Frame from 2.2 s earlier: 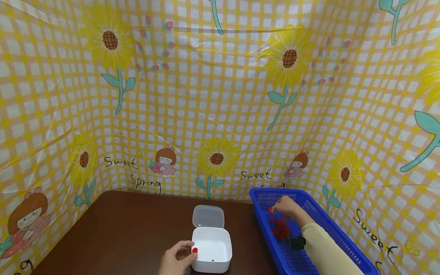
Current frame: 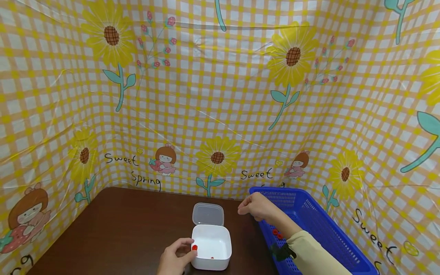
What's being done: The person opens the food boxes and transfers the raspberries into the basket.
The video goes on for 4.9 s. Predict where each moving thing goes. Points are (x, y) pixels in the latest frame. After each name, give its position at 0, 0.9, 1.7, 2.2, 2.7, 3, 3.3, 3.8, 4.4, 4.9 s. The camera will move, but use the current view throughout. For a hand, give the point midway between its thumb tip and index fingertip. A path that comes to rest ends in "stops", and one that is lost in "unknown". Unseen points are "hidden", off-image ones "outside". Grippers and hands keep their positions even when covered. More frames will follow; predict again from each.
red raspberry: (212, 258) (212, 258) (212, 258) (212, 258) (212, 258) (212, 258) (209, 257) (204, 256) (199, 254) (198, 249)
right hand: (250, 210) (226, 236) (219, 257) (221, 260) (215, 251) (216, 250) (221, 251) (226, 251) (218, 252) (215, 252)

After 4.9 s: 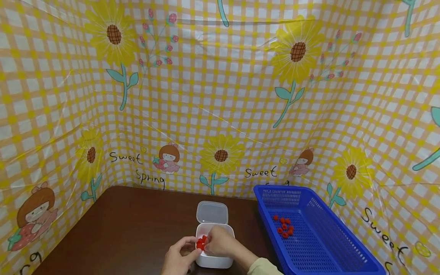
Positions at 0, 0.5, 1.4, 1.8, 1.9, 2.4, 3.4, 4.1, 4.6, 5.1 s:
red raspberry: (203, 244) (204, 242) (212, 226) (223, 213) (227, 210) (245, 199) (277, 207) hidden hidden hidden
right hand: (220, 247) (220, 247) (223, 227) (235, 212) (238, 209) (257, 197) (289, 208) (290, 209) (268, 198) (246, 205)

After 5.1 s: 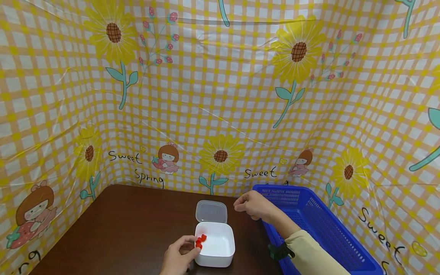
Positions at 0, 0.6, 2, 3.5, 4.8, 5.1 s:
red raspberry: (203, 238) (203, 238) (203, 237) (203, 240) (216, 217) (227, 208)
right hand: (246, 205) (228, 221) (218, 239) (218, 240) (229, 217) (238, 208)

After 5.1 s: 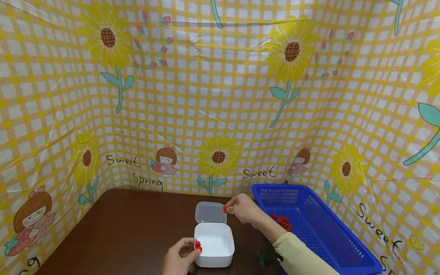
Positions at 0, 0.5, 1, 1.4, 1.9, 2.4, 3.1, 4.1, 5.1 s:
red raspberry: (225, 209) (246, 197) (262, 197) (269, 204) (273, 214) (276, 216) hidden hidden hidden
right hand: (237, 208) (257, 195) (273, 197) (282, 204) (289, 211) (290, 211) (271, 197) (235, 215) (217, 238)

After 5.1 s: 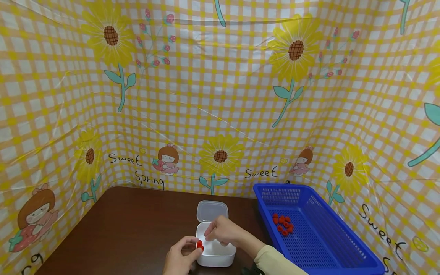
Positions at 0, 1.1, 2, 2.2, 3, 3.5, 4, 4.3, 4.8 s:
red raspberry: (201, 247) hidden hidden hidden (221, 220) (242, 206) (262, 199) (270, 202) (281, 211)
right hand: (218, 237) (216, 249) (217, 249) (218, 246) (235, 220) (255, 205) (274, 201) (283, 202) (297, 211)

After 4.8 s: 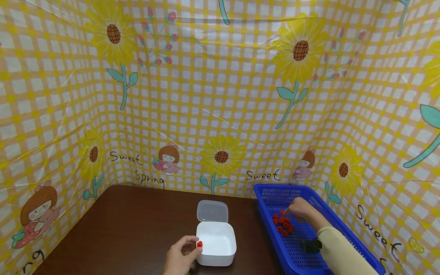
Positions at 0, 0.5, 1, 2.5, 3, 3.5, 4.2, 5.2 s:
red raspberry: (199, 244) (199, 244) (199, 244) (199, 244) (199, 244) (199, 244) (199, 244) (214, 226)
right hand: (298, 212) (297, 210) (274, 204) (222, 231) (216, 240) (214, 244) (213, 246) (226, 226)

